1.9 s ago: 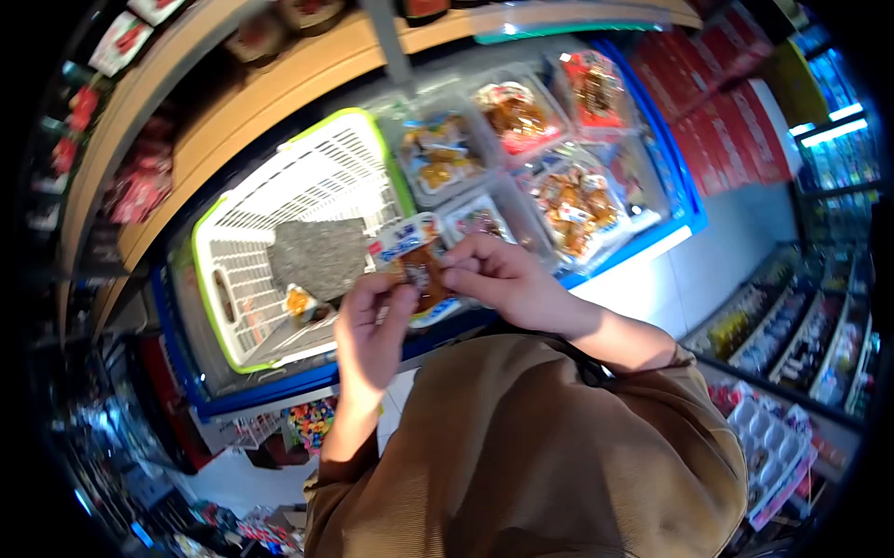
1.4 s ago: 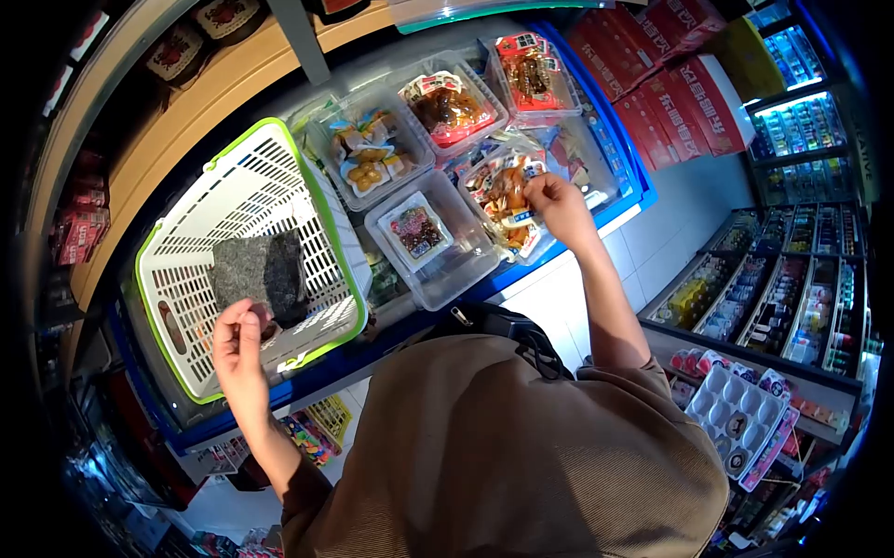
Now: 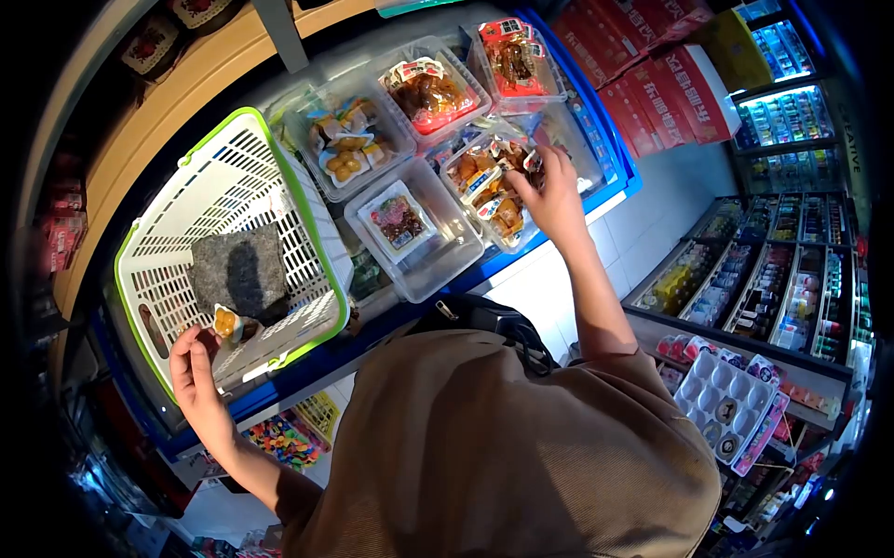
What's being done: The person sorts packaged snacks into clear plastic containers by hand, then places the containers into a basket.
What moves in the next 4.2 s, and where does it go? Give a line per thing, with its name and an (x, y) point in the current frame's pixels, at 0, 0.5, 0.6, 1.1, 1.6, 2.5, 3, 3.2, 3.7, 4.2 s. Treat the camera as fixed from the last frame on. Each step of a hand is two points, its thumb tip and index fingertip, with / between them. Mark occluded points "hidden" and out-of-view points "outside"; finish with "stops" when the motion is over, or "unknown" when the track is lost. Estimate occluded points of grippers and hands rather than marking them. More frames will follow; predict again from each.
yellow quail egg snack packet: (226, 324) (226, 324) (226, 324) (226, 324) (226, 324) (217, 309) (208, 296) (295, 346) (343, 305) (346, 123)
left hand: (193, 345)/(197, 330) (194, 356)/(197, 342) (197, 358)/(200, 342) (172, 353)/(173, 341) (182, 347)/(183, 341) (227, 333)/(224, 316) (180, 293)/(182, 288) (249, 344)/(239, 344) (342, 333)/(335, 297) (282, 362)/(273, 335)
right hand: (511, 173)/(542, 144) (491, 176)/(530, 164) (496, 186)/(529, 181) (505, 184)/(538, 177) (578, 164)/(581, 153) (522, 201)/(527, 185) (413, 242)/(391, 236) (334, 311)/(305, 325) (367, 326)/(353, 316) (369, 131)/(371, 123)

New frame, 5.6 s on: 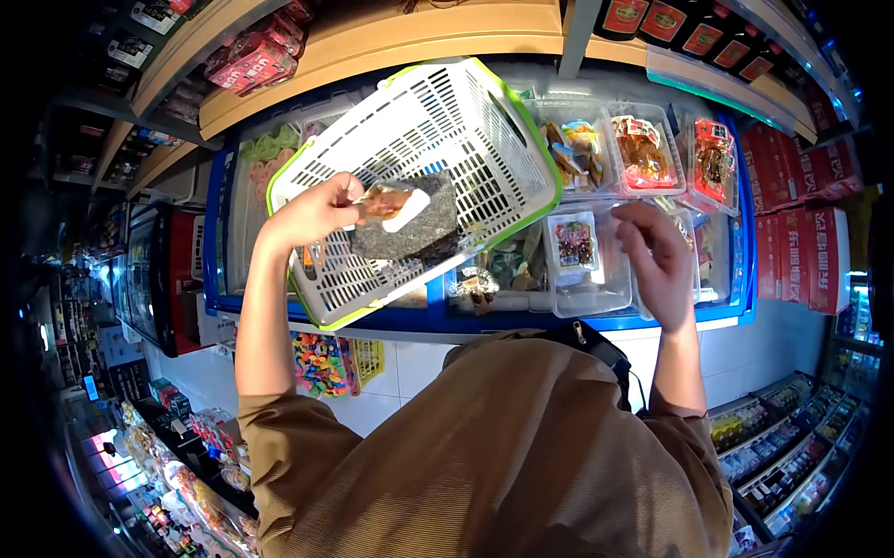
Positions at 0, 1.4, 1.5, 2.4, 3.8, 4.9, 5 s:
brown snack packet with blue-white label: (390, 206) (543, 268) (543, 263) (591, 293) (672, 261) (660, 243) (660, 243)
left hand: (359, 213)/(357, 201) (520, 247)/(517, 241) (508, 244)/(503, 239) (599, 335)/(607, 324) (660, 290)/(660, 260) (637, 310)/(630, 291) (614, 310)/(607, 291)
right hand: (623, 233)/(619, 216) (573, 304)/(559, 282) (588, 285)/(580, 279) (606, 313)/(611, 279) (694, 289)/(708, 264) (710, 157)/(722, 155) (707, 158)/(726, 151)

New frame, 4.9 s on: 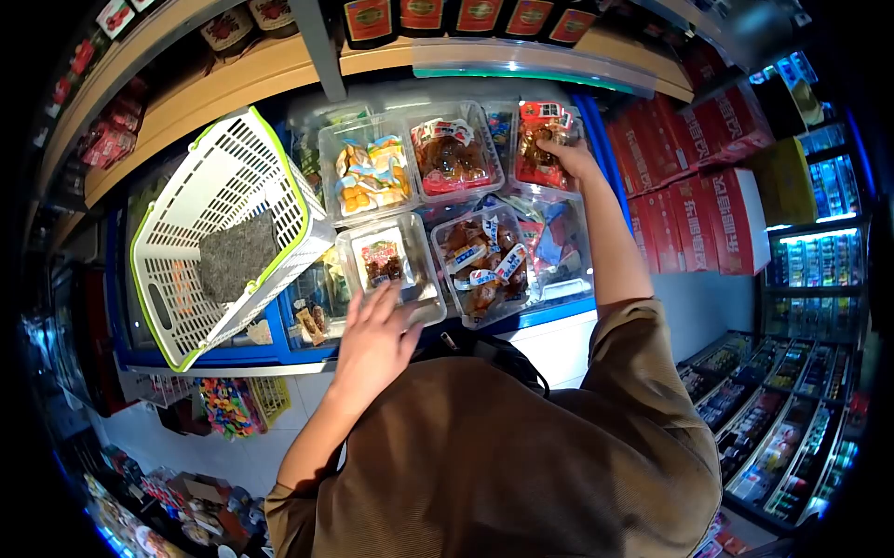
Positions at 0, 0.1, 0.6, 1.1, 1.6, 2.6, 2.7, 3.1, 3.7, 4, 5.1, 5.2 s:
bunch of red snack packets: (543, 144) (542, 144) (539, 143) (543, 143) (539, 143) (582, 164) (548, 190) (411, 249) (402, 318) (399, 292) (395, 316) (389, 319)
left hand: (418, 328)/(410, 308) (391, 330)/(385, 312) (372, 328)/(367, 314) (393, 283)/(406, 249) (395, 281)/(407, 250) (431, 282)/(427, 252) (452, 266)/(457, 232) (384, 267)/(399, 254) (397, 341)/(395, 301) (401, 312)/(385, 278) (396, 319)/(393, 294) (385, 287)/(392, 280)
right hand: (539, 142)/(564, 136) (536, 143)/(568, 131) (534, 141)/(574, 135) (551, 145)/(551, 136) (535, 144)/(555, 140) (590, 173)/(584, 155) (558, 204)/(546, 176) (433, 269)/(437, 219) (425, 330)/(408, 288) (424, 314)/(414, 275) (413, 325)/(413, 306) (410, 324)/(410, 308)

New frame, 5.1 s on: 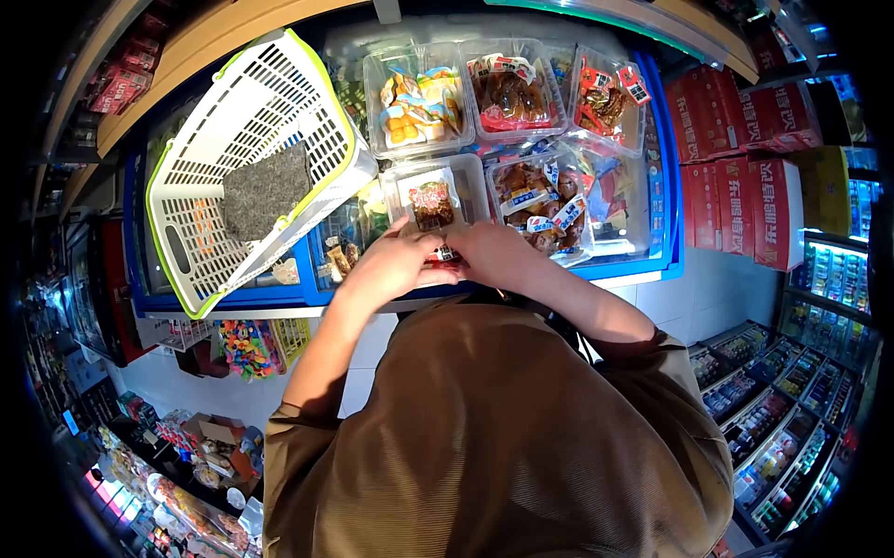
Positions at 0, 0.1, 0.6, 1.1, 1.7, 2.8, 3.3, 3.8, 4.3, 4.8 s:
bunch of red snack packets: (443, 259) (435, 263) (468, 202) (447, 178) (447, 183) (465, 179) (467, 214) (472, 210) (460, 171) (468, 192)
white-edged packet of dark snack: (430, 201) (430, 201) (427, 229) (423, 210) (420, 186) (441, 210) (425, 200) stops
left hand: (445, 264)/(442, 236) (436, 227)/(442, 220) (430, 192)/(448, 178) (474, 214)/(440, 161) (448, 203)/(411, 158) (474, 237)/(432, 184) (492, 283)/(471, 215) (513, 281)/(471, 212) (502, 243)/(492, 222) (458, 230)/(456, 201)
right hand: (461, 271)/(462, 250) (458, 270)/(460, 252) (510, 197)/(525, 192) (469, 188)/(488, 175) (468, 198)/(471, 183) (464, 187)/(467, 172) (464, 191)/(469, 180) (463, 195)/(457, 161) (457, 189)/(468, 183) (581, 89)/(585, 90)

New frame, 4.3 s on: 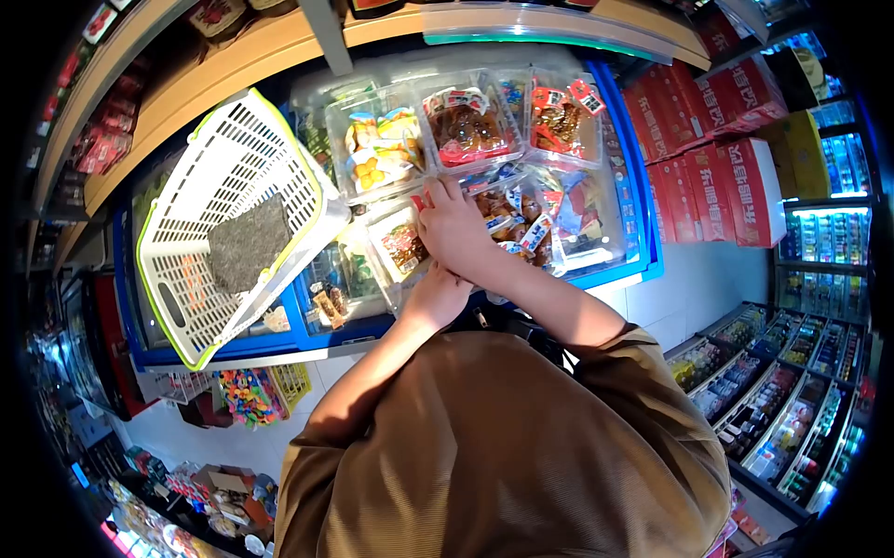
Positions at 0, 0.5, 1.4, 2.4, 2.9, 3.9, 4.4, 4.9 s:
bunch of red snack packets: (423, 209) (434, 231) stops
red snack packet: (563, 116) (563, 116) (546, 111) (399, 264) (402, 272) (406, 288) (418, 280) (418, 280)
left hand: (472, 272)/(462, 253) (431, 265)/(426, 237) (396, 283)/(395, 247) (379, 274)/(372, 248) (403, 290)/(389, 265) (406, 300)/(403, 277) (418, 302)/(394, 257) (391, 303)/(357, 263)
right hand: (423, 226)/(433, 219) (528, 113)/(534, 113) (537, 118)/(538, 113) (400, 287)/(392, 262) (420, 280)/(428, 266) (425, 291)/(424, 283) (546, 102)/(560, 105) (519, 120)/(533, 107)

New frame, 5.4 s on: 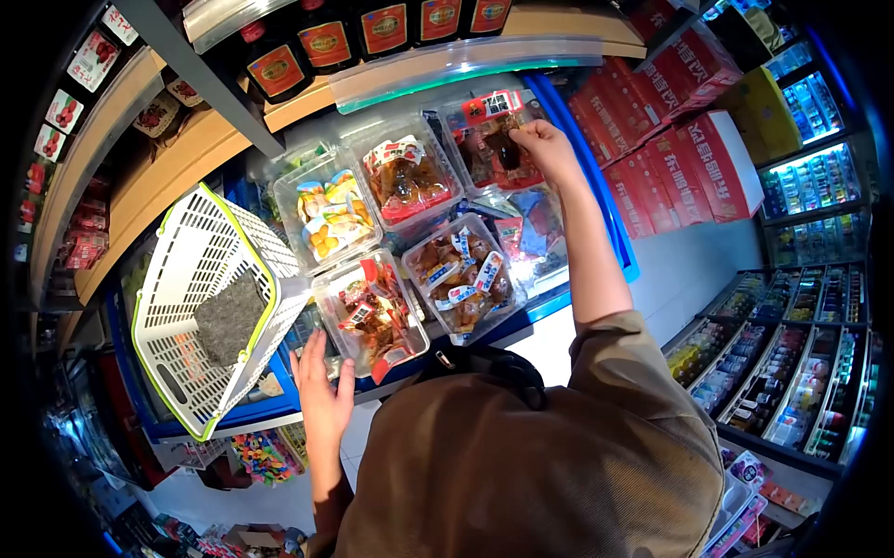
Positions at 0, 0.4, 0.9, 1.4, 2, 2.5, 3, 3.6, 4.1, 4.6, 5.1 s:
red snack packet: (499, 137) (395, 304) (293, 319) (363, 336) (357, 320) (368, 312) (369, 310) hidden hidden hidden (368, 323)
red snack packet: hidden (481, 152) (481, 152) (481, 152) (481, 152) (481, 152) (481, 145) (376, 303) (374, 316) (370, 310) (364, 305)
left hand: (347, 364)/(323, 335) (386, 342)/(373, 302) (293, 341)/(286, 324) (364, 362)/(347, 339) (366, 343)/(354, 323) (376, 349)/(347, 313) (371, 341)/(360, 316) (360, 336)/(357, 320) (369, 370)/(356, 340) (387, 355)/(383, 332) unknown
right hand: (514, 131)/(517, 138) (411, 304)/(426, 306) (400, 283)/(391, 266) (376, 354)/(362, 325) (378, 325)/(375, 315) (463, 158)/(473, 152) (457, 164)/(469, 162) (378, 354)/(360, 320) (394, 356)/(392, 351) (487, 138)/(499, 137) (481, 140)/(499, 132)

